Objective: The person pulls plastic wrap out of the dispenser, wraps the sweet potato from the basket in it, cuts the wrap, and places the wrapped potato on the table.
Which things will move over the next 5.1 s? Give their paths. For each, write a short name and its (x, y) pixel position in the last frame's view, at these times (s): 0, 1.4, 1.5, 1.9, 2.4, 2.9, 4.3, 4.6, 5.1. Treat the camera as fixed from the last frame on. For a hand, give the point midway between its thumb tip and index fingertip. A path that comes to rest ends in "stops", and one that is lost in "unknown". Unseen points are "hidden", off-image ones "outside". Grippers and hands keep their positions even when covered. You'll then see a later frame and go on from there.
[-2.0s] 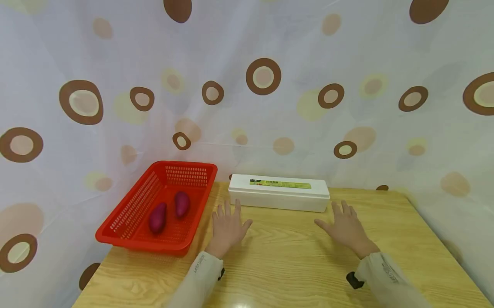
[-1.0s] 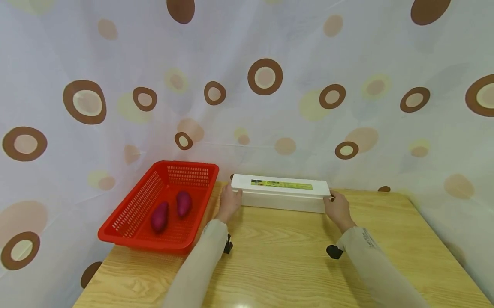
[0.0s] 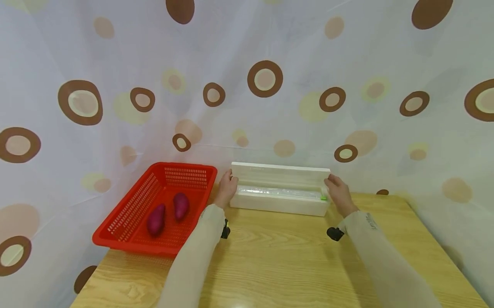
left hand: (241, 172) (255, 184) (258, 185) (262, 187) (263, 187) (263, 184) (257, 181) (256, 180) (258, 176)
right hand: (331, 175) (309, 186) (305, 188) (302, 189) (304, 189) (290, 189) (297, 187) (306, 186) (297, 188)

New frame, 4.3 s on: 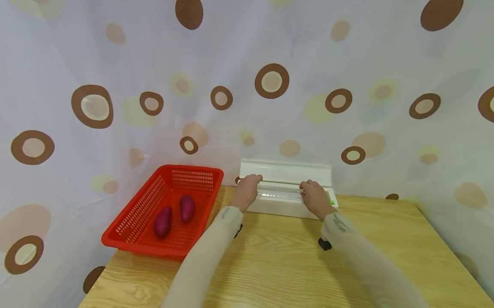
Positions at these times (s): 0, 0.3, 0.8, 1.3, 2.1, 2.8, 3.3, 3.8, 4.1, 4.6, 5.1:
sheet of clear plastic wrap: (281, 188) (285, 188) (281, 187) (279, 187) (282, 182) (283, 174) (284, 169) (286, 165) (287, 162) (287, 162) (288, 190)
left hand: (263, 183) (262, 183) (264, 179) (262, 173) (261, 163) (259, 152) (259, 143) (258, 135) (256, 133) (253, 131) (248, 185)
right hand: (304, 190) (313, 189) (304, 191) (306, 184) (313, 174) (316, 161) (320, 151) (325, 142) (327, 138) (332, 137) (339, 195)

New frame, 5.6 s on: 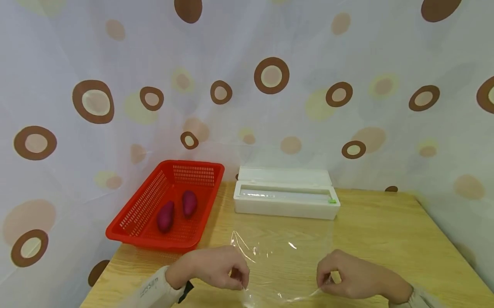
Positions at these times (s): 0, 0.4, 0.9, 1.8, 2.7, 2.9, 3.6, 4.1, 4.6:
purple sweet potato: (189, 203) (189, 203) (189, 203) (189, 203) (193, 199) (193, 201) (201, 182) (248, 213) (285, 275)
left hand: (248, 282) (252, 301) (246, 297) (223, 187) (205, 198) (205, 199) (215, 179) (257, 209) (291, 268)
right hand: (324, 282) (320, 298) (315, 292) (315, 291) (313, 289) (313, 289) (313, 291) stops

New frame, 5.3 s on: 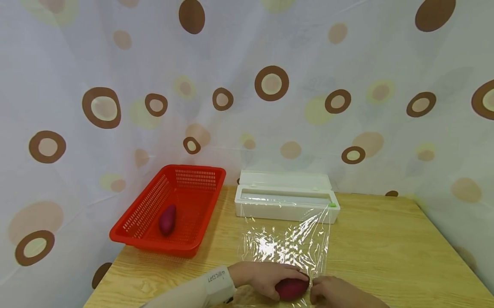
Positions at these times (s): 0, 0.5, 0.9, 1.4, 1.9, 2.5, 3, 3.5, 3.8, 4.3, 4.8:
sheet of clear plastic wrap: (285, 249) (284, 249) (285, 248) (286, 246) (285, 241) (285, 237) (286, 236) (286, 235) (286, 235) (285, 232) (286, 229)
purple sweet potato: (292, 288) (293, 292) (293, 289) (292, 281) (290, 279) (289, 273) (288, 269) (287, 265) (285, 263) (285, 257) (285, 248)
left hand: (296, 284) (300, 287) (303, 286) (300, 280) (294, 278) (287, 269) (287, 265) (287, 259) (286, 258) (283, 254) (283, 244)
right hand: (316, 300) (314, 297) (314, 285) (308, 281) (298, 276) (295, 264) (296, 258) (299, 254) (296, 259) (298, 253) (296, 246)

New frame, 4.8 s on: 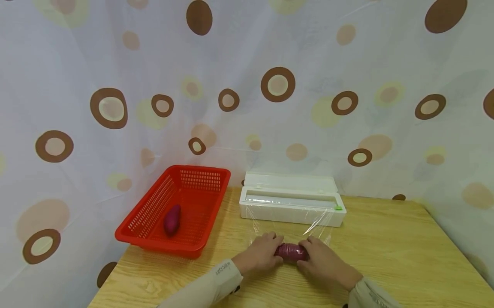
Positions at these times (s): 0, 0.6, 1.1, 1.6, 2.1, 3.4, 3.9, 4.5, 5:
sheet of clear plastic wrap: (290, 231) (291, 228) (292, 228) (300, 231) (272, 228) stops
purple sweet potato: (291, 252) (289, 242) (291, 239) (294, 240) (307, 233) stops
left hand: (288, 247) (286, 239) (286, 236) (294, 232) (305, 218) (340, 205) stops
right hand: (301, 248) (303, 235) (307, 235) (339, 206) stops

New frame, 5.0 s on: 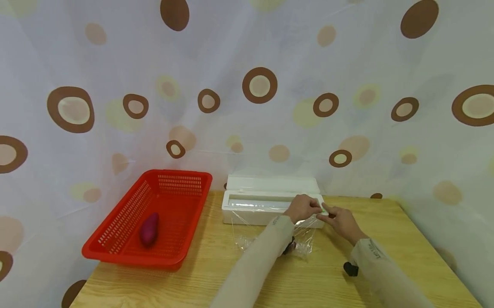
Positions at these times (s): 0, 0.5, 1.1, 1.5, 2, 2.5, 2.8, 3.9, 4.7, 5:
left hand: (324, 208) (318, 208) (318, 209) (320, 208) (327, 208) (323, 209) (316, 208) (306, 208) (234, 203) (232, 203)

